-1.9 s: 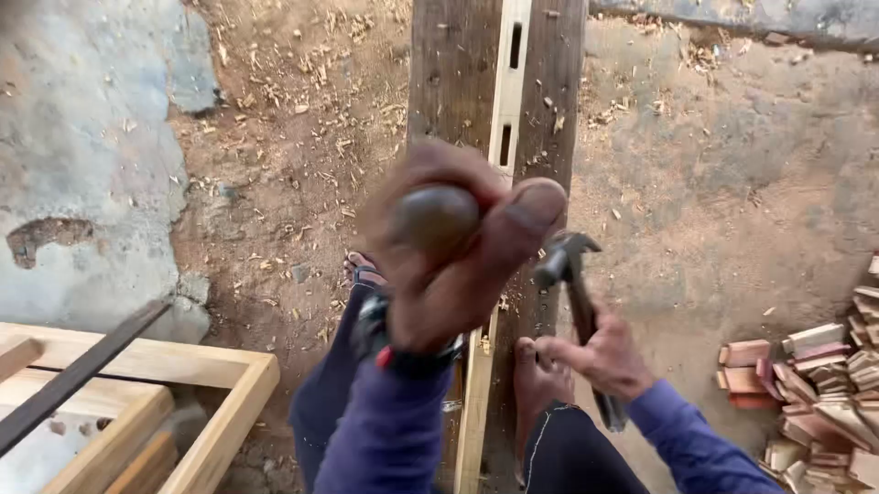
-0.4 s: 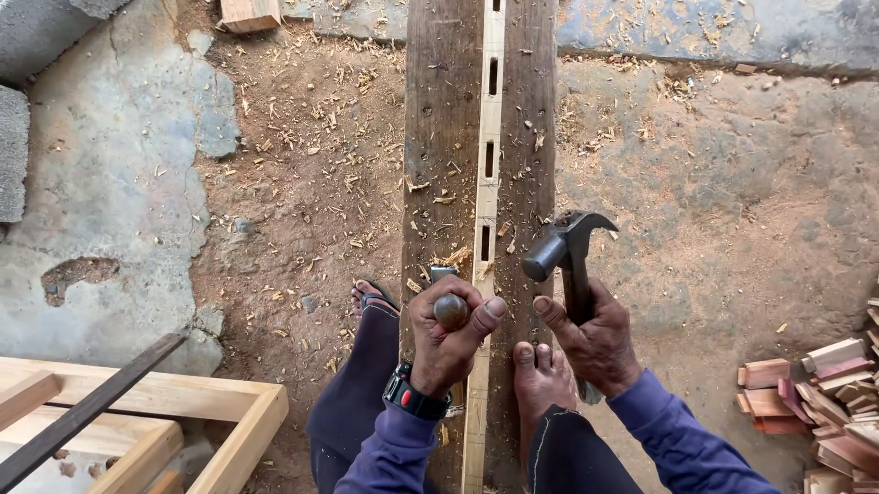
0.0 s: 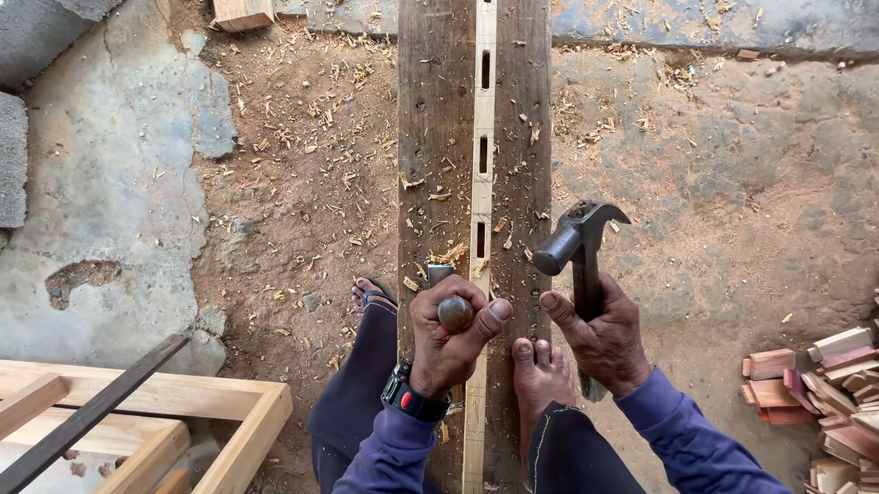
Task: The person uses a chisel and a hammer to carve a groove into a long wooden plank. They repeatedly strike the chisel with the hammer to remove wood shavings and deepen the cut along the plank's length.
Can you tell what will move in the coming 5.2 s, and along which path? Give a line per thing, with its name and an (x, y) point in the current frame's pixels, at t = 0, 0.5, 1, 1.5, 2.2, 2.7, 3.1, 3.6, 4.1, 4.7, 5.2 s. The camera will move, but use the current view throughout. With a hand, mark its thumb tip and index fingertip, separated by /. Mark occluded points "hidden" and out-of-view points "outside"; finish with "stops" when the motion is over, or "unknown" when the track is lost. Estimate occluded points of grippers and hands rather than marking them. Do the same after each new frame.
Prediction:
claw hammer with dark handle: (586, 280) (585, 281) (627, 282) (534, 356) (581, 334) (582, 336) (581, 338) (603, 338) (560, 400) (541, 425) (648, 337)
narrow chisel with round wooden handle: (456, 316) (462, 315) (475, 320) (468, 325) (457, 332) (462, 332) (462, 333) (474, 355) hidden hidden (533, 347)
left hand: (505, 307)/(484, 318) (512, 308)/(492, 318) (522, 313)/(502, 320) (514, 357)/(509, 340) (507, 323)/(492, 331) (511, 323)/(495, 331) (512, 325)/(494, 331) (514, 344)/(502, 348) (528, 379)/(532, 356) (494, 401)/(501, 389) (544, 334)/(553, 345)
right hand: (547, 301)/(568, 296) (545, 301)/(568, 298) (626, 345)/(651, 328) (549, 389)/(586, 368) (569, 373)/(584, 357) (573, 373)/(594, 368) (571, 373)/(593, 368) (596, 380)/(622, 368) (572, 444)/(608, 406) (557, 466)/(591, 416) (623, 387)/(609, 353)

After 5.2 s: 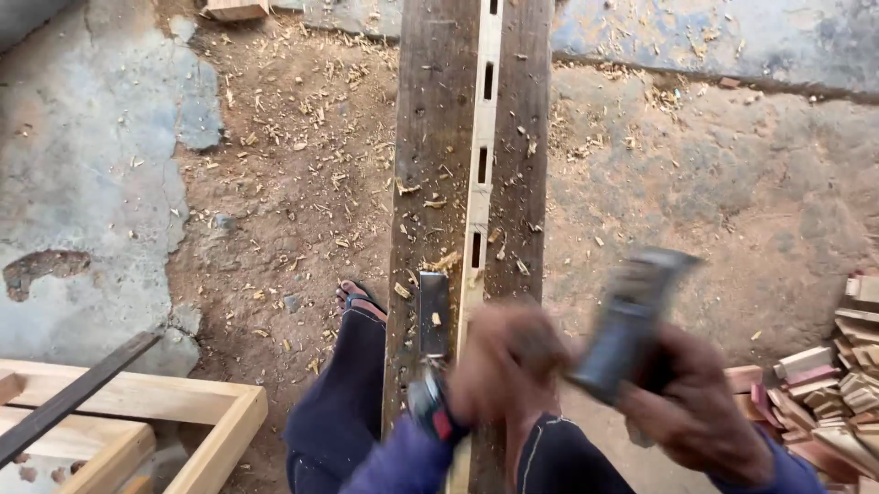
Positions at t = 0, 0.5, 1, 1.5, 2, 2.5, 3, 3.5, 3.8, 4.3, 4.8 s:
claw hammer with dark handle: (640, 343) (751, 359) (760, 359) (769, 360) (694, 345) (623, 367) (549, 385) (510, 416) (517, 348) (635, 352) (628, 306)
narrow chisel with round wooden handle: (529, 350) (560, 402) (546, 368) (512, 369) (451, 267) (443, 337) (451, 373) (452, 325) (453, 302) (468, 307) (483, 229)
left hand: (540, 338)/(548, 349) (602, 424)/(582, 407) (593, 380)/(573, 371) (545, 379)/(526, 372) (499, 274)/(474, 286) (489, 330)/(472, 338) (496, 374)/(485, 362) (496, 363)/(496, 372) (482, 296)/(484, 320) (518, 305)/(496, 313) (518, 222)/(498, 239)
right hand: (616, 391)/(602, 358) (757, 372)/(713, 380) (757, 391)/(776, 419) (621, 420)/(648, 403) (630, 388)/(640, 393) (652, 387)/(617, 389) (574, 406)/(611, 390) (537, 431)/(566, 405) (525, 384)/(535, 381) (652, 359)/(621, 371) (635, 312)/(618, 339)

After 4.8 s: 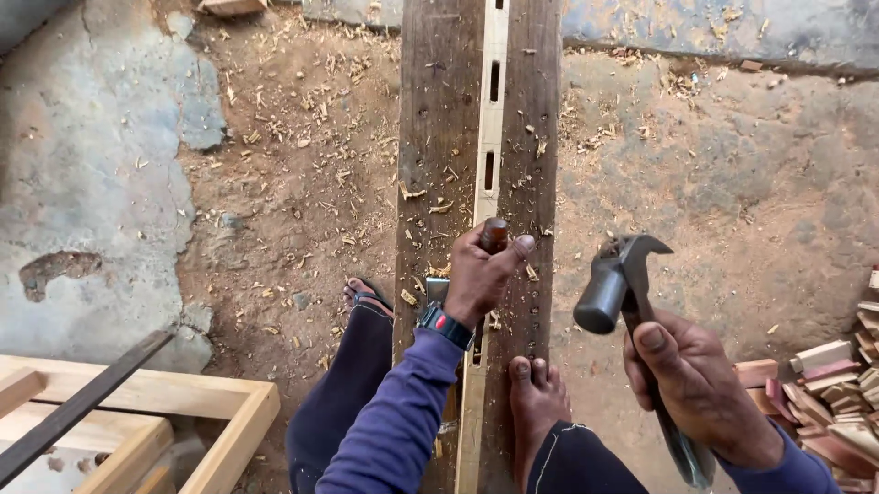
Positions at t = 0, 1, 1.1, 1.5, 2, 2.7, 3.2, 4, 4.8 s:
claw hammer with dark handle: (643, 329) (580, 266) (610, 273) (611, 312) (533, 225) (542, 230) stops
narrow chisel with round wooden handle: (492, 244) (490, 259) (482, 280) (453, 304) (396, 391) (465, 370) (476, 390) (488, 409) (510, 431)
left hand: (529, 238)/(508, 255) (531, 257)/(513, 274) (518, 281)/(509, 283) (500, 289)/(475, 309) (438, 385)/(430, 373) (513, 371)/(492, 372) (533, 441)/(528, 425) (462, 458)/(431, 418) (393, 410)/(333, 397)
right hand: (651, 338)/(631, 361) (565, 269)/(563, 295) (603, 262)/(596, 292) (598, 308)/(593, 326) (522, 245)/(532, 232) (530, 315)/(514, 293) (462, 462)/(469, 430) (489, 396)/(482, 407) (516, 406)/(500, 412)

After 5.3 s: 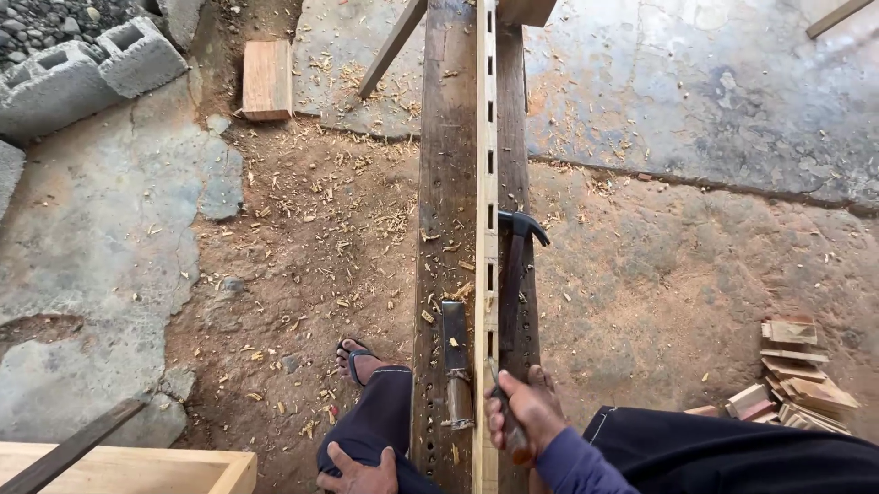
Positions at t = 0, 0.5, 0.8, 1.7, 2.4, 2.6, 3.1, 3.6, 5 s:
claw hammer with dark handle: (514, 269) (514, 269) (514, 269) (514, 269) (585, 267) (601, 259) (550, 282) (627, 207) (553, 262)
narrow chisel with round wooden handle: (505, 412) (505, 416) (514, 421) (466, 271) (498, 243) (512, 253) (498, 263) (510, 277) (508, 269)
left hand: (388, 450)/(328, 443) (399, 450)/(338, 443) (400, 450)/(339, 440) (505, 272)/(462, 249) (526, 242)/(513, 247) (541, 251)/(523, 253) (517, 259)/(514, 256) (536, 270)/(520, 274) (531, 263)/(523, 253)
right hand: (502, 375)/(488, 395) (505, 388)/(493, 401) (525, 399)/(507, 422) (512, 287)/(526, 282) (579, 260)/(575, 280) (599, 261)/(594, 278) (557, 296)/(575, 307) (629, 226)/(626, 248) (582, 269)/(590, 280)

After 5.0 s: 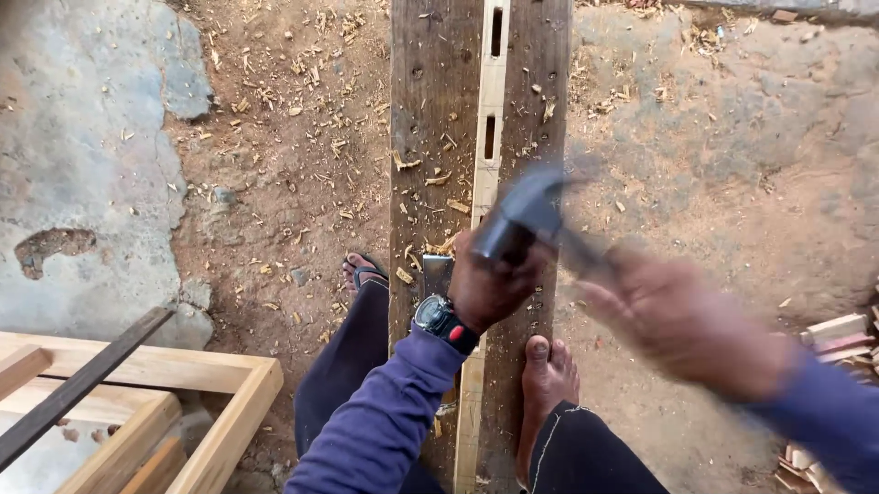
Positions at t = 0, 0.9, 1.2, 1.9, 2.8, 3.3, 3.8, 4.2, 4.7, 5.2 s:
claw hammer with dark handle: (577, 254) (601, 308) (623, 279) (661, 80) (589, 294) (664, 210) (772, 100) (678, 94) (597, 182) (601, 325)
narrow chisel with round wooden handle: (503, 263) (487, 329) (487, 254) (489, 242) (476, 399) (482, 272) (488, 239) (488, 233) (491, 229) (459, 359)
left hand: (541, 253)/(530, 238) (538, 332)/(511, 332) (538, 253)/(510, 257) (524, 236)/(506, 244) (527, 377)/(502, 393) (524, 265)/(503, 275) (522, 238)/(506, 238) (519, 238)/(503, 241) (520, 235)/(505, 237) (510, 352)/(484, 361)
right hand: (621, 280)/(633, 291) (576, 364)/(597, 356) (628, 300)/(624, 310) (609, 160)/(629, 173) (563, 327)/(582, 313) (677, 260)/(655, 250) (728, 191)/(741, 207) (613, 206)/(642, 215) (552, 196)/(587, 208) (564, 351)/(577, 345)

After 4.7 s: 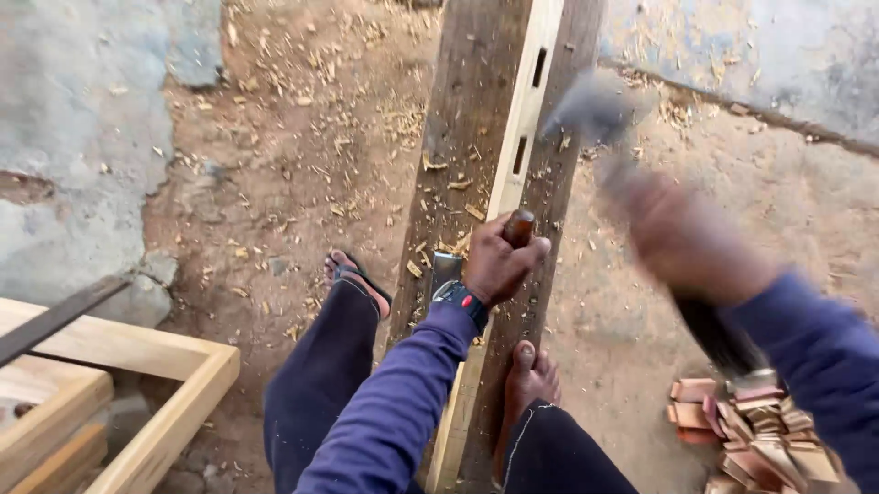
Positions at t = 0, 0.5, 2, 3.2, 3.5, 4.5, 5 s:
claw hammer with dark handle: (639, 199) (613, 331) (666, 197) (559, 272) (556, 278) (630, 291) (633, 310)
narrow chisel with round wooden handle: (516, 233) (487, 349) (524, 232) (524, 386) (443, 329) (495, 311) (496, 326)
left hand: (544, 243)/(529, 243) (536, 347)/(509, 354) (556, 249)/(544, 245) (583, 385)/(553, 368) (506, 379)/(475, 339) (549, 309)/(518, 318) (549, 331)/(514, 332)
right hand: (592, 208)/(617, 223) (576, 354)/(587, 350) (625, 250)/(630, 261) (550, 262)/(547, 280) (544, 270)/(552, 283) (604, 283)/(607, 293) (629, 311)/(615, 330)

